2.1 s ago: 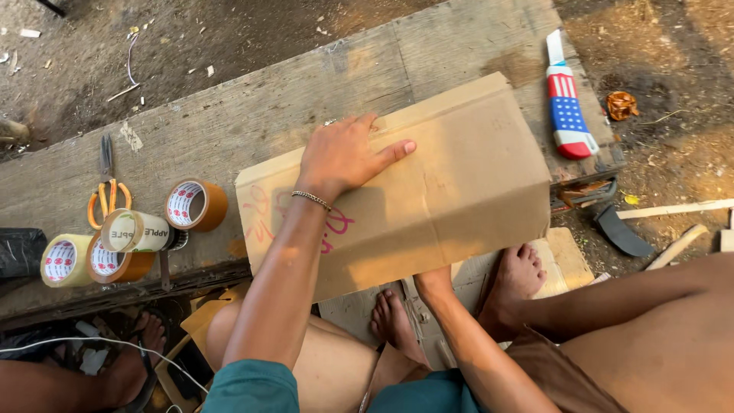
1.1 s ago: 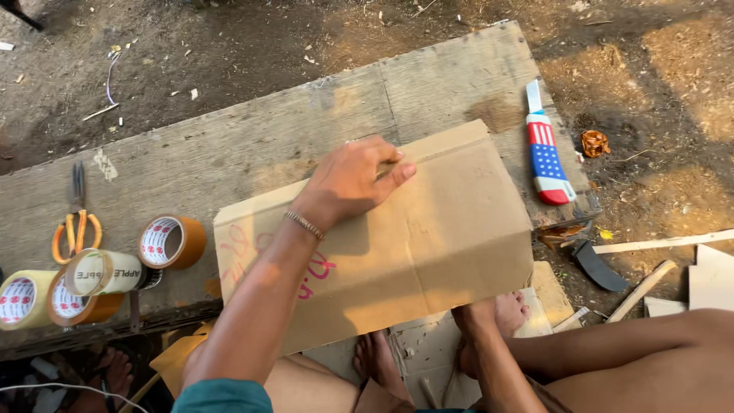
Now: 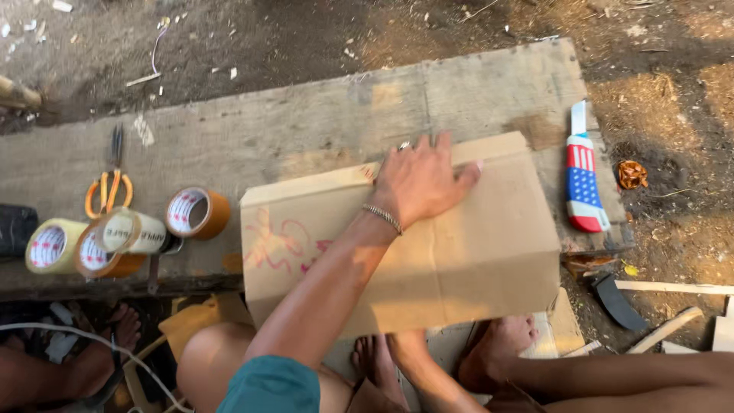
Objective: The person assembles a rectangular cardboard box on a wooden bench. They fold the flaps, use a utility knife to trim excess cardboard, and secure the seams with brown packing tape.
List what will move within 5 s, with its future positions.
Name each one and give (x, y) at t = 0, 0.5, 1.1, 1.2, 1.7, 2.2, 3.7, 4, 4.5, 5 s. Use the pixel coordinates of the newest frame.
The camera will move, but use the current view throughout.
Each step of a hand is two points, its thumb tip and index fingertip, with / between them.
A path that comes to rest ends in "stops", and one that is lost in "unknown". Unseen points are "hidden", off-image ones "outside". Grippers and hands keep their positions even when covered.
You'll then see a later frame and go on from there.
brown cardboard box: (401, 235) (415, 232) (418, 230) (417, 231) (425, 229) (418, 232) (405, 221) (402, 222) (410, 237) (401, 200)
left hand: (478, 178)/(439, 137) (452, 192)/(392, 166) (385, 206)/(351, 149) (385, 209)/(332, 140) (382, 207)/(332, 165) (382, 208)/(334, 161) (379, 201)/(332, 168) (377, 206)/(335, 161) (379, 212)/(341, 177) (372, 291)/(341, 166)
right hand: (383, 301)/(386, 293) (337, 318)/(333, 304) (327, 303)/(326, 296) (328, 297)/(328, 291) (328, 292)/(326, 293) (330, 278)/(327, 286) (406, 275)/(372, 288) (404, 285)/(369, 294) (406, 296)/(365, 301) (417, 241)/(349, 205)

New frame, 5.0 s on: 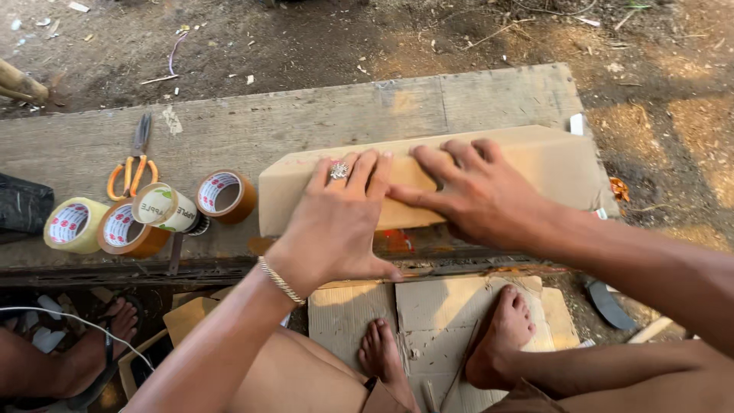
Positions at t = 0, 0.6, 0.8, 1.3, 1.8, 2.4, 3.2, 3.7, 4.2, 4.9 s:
brown cardboard box: (434, 184) (417, 139) (412, 138) (417, 139) (420, 133) (425, 135) (425, 131) (424, 127) (422, 134) (425, 134)
left hand: (405, 264)/(385, 148) (392, 180)/(372, 100) (397, 191)/(370, 99) (401, 185)/(372, 101) (387, 173)/(363, 89) (355, 178)/(332, 98) (364, 179)/(345, 101) (401, 180)/(363, 93) (397, 179)/(363, 102) (362, 183)/(326, 96)
right hand: (442, 225)/(385, 187) (476, 181)/(466, 86) (484, 182)/(470, 85) (482, 181)/(469, 97) (495, 166)/(502, 81) (496, 158)/(498, 76) (361, 66)/(388, 20) (379, 86)/(407, 106) (453, 174)/(471, 83) (505, 164)/(513, 70)

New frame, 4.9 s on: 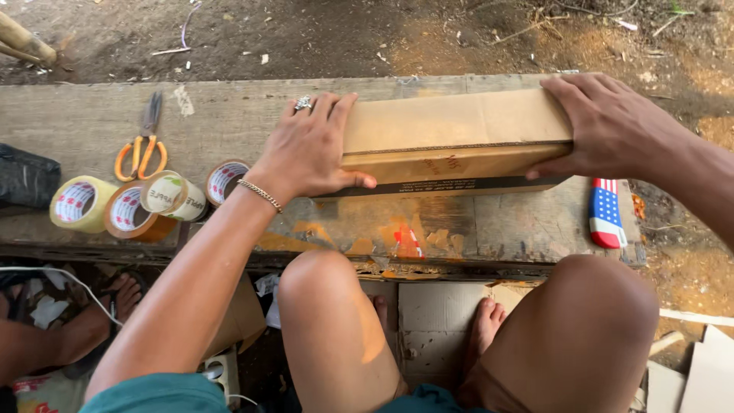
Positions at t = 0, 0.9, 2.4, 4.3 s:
brown cardboard box: (447, 140) (475, 181) (472, 181) (486, 189)
left hand: (378, 187)/(347, 92) (381, 225)/(367, 140) (417, 228)/(413, 144) outside
right hand: (528, 178)/(548, 78) (561, 224)/(573, 137) outside (385, 229)/(348, 160)

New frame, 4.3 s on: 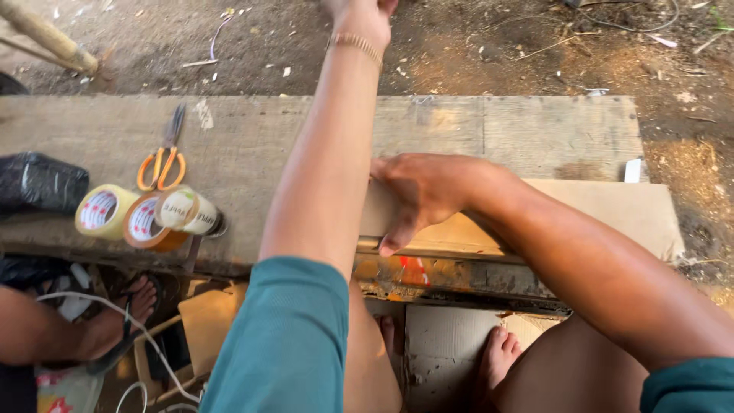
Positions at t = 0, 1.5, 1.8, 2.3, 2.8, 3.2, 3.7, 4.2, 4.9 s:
brown cardboard box: (499, 220) (471, 220) stops
brown packing tape roll: hidden (459, 26) (453, 24) (462, 26) (470, 37) (472, 37) (476, 33) (471, 35) (469, 31)
left hand: outside (461, 78)/outside (453, 75)/outside (453, 79)/outside (462, 88)/outside (464, 90)/outside (462, 88)/outside (463, 92)/outside (460, 87)/outside
right hand: (390, 259)/(357, 184) (465, 65)/(453, 47) (479, 43)/(459, 37) (473, 39)/(466, 51) (474, 51)/(463, 53) (476, 54)/(467, 49) (482, 43)/(474, 48) (476, 51)/(472, 51) (475, 55)/(468, 48)

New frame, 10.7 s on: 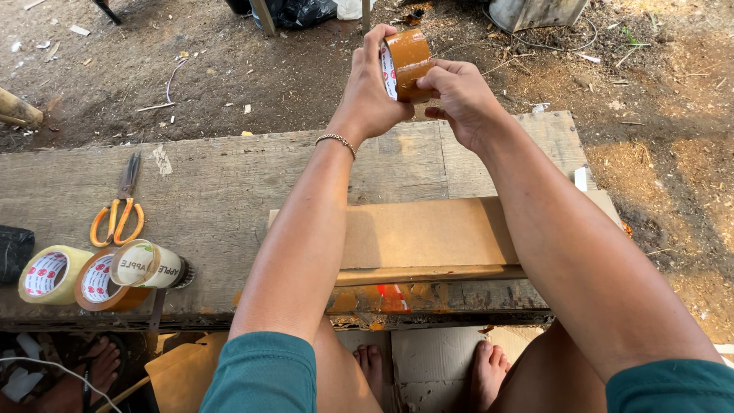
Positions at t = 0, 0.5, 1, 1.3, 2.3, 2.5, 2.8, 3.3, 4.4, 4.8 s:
brown packing tape roll: (407, 65) (404, 64) (404, 63) (398, 52) (418, 74) (416, 76) (411, 82) (406, 90) (419, 89) (426, 75)
left hand: (408, 116)/(392, 28) (406, 113)/(392, 25) (410, 106)/(392, 20) (408, 93)/(364, 34) (398, 78)/(396, 61) (396, 72)/(395, 64) (390, 72)/(389, 72) (387, 77)/(381, 84) (391, 69)/(394, 74) (393, 66)/(396, 73)
right hand: (420, 80)/(408, 78) (428, 72)/(415, 74) (424, 83)/(409, 74) (421, 63)/(411, 56) (421, 83)/(418, 69) (420, 81)/(418, 70) (416, 87)/(411, 76) (418, 88)/(410, 81) (418, 61)/(418, 75) (466, 23)/(466, 70)

